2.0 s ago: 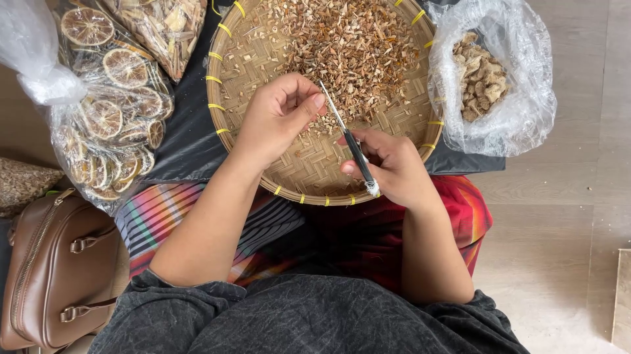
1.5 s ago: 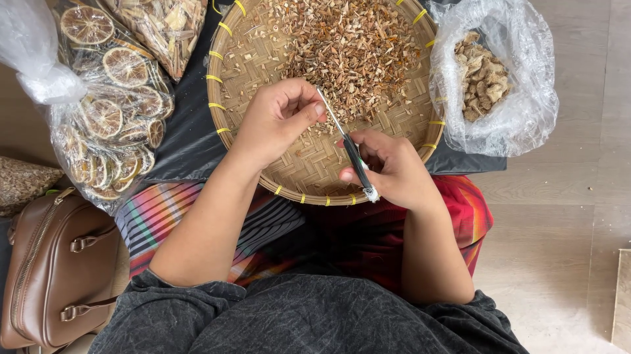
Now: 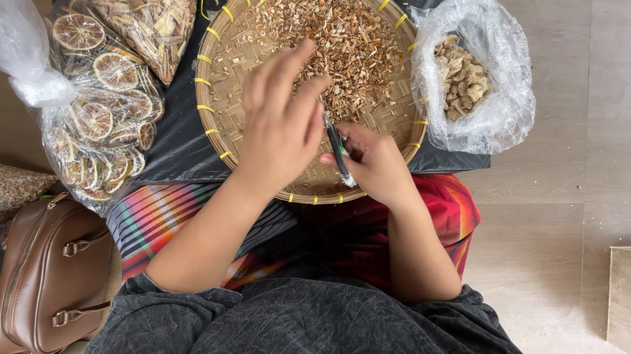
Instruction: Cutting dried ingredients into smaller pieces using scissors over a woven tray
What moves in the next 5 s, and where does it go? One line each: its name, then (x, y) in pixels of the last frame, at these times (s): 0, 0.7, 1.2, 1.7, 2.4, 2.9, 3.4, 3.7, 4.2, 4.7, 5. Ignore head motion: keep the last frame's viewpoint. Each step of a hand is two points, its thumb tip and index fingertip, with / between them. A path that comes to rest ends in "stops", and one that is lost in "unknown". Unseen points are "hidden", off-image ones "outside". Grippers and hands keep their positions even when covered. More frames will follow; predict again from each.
black-handled scissors: (334, 138) (309, 98) (331, 155) (341, 145) (335, 135) (333, 134) (333, 136) (332, 135) (333, 135) stops
tan dried root slice: hidden hidden hidden (346, 101) (316, 116) (313, 115) (313, 110) (313, 110) (312, 110) (316, 113) (310, 94)
left hand: (321, 101)/(325, 78) (455, 96)/(450, 105) (474, 84)/(476, 87) (344, 95)/(352, 87) (316, 108)/(317, 101) (312, 107)/(313, 101) (311, 101)/(311, 94) (312, 102)/(312, 96) (310, 101)/(309, 94) (313, 109)/(312, 101) (309, 102)/(304, 86)
right hand: (320, 158)/(330, 145) (348, 149)/(348, 137) (342, 157)/(353, 157) (325, 150)/(345, 149) (323, 162)/(330, 134) (324, 156)/(327, 137) (320, 164)/(329, 137) (322, 160)/(329, 134) stops

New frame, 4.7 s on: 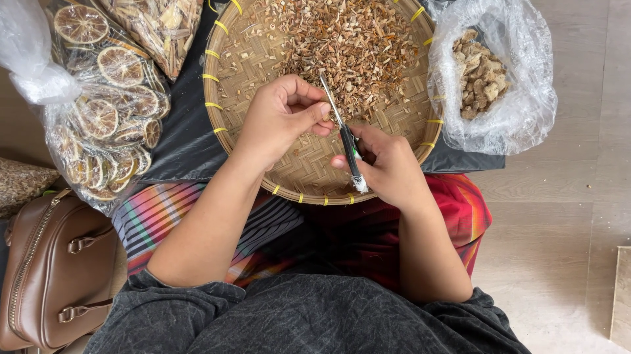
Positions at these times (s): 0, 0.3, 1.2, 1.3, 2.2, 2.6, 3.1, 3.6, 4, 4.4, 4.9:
tan dried root slice: (328, 112) (322, 92) (329, 110) (329, 110) (331, 113) (325, 109) (326, 104) (326, 104) (324, 105) (320, 94) (326, 105)
left hand: (326, 108)/(325, 99) (322, 101)/(316, 84) (330, 113)/(328, 103) (329, 112)/(327, 103) (332, 116)/(330, 108) (324, 109)/(324, 103) (328, 106)/(325, 97) (327, 106)/(324, 98) (323, 103)/(321, 97) (321, 96)/(317, 91) (327, 102)/(320, 99)

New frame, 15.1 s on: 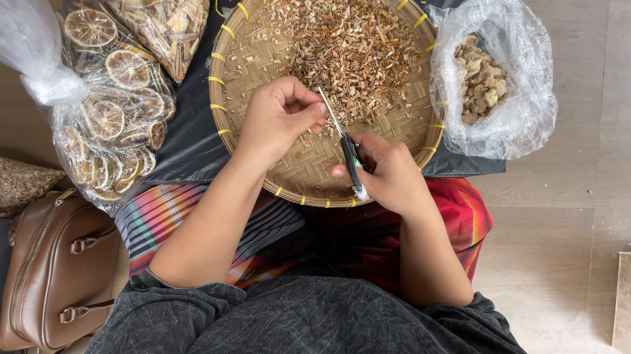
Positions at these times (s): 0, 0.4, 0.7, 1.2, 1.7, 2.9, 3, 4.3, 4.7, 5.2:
left hand: (323, 108)/(321, 103) (323, 110)/(323, 106) (319, 108)/(320, 103) (320, 104)/(324, 98) (326, 112)/(312, 99) (325, 108)/(326, 110) (326, 110)/(326, 112) (322, 99)/(324, 105) (320, 100)/(322, 109) (322, 112)/(322, 119)
right hand: (332, 169)/(342, 142) (337, 164)/(342, 145) (337, 162)/(341, 146) (351, 169)/(347, 161) (344, 170)/(346, 152) (336, 168)/(342, 147) (335, 170)/(342, 147) (337, 165)/(341, 145) (336, 168)/(343, 149) (333, 170)/(339, 146)

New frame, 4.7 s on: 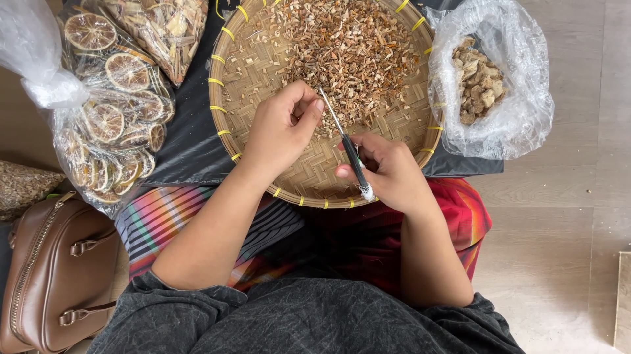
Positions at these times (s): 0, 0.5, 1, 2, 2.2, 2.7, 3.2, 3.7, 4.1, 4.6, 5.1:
left hand: (318, 102)/(320, 111) (321, 113)/(321, 120) (313, 109)/(316, 116) (321, 111)/(321, 121) (318, 111)/(318, 120) (313, 102)/(321, 112) (314, 103)/(318, 115) (318, 110)/(318, 120) (317, 111)/(315, 119) (319, 114)/(317, 122) (320, 116)/(317, 124)

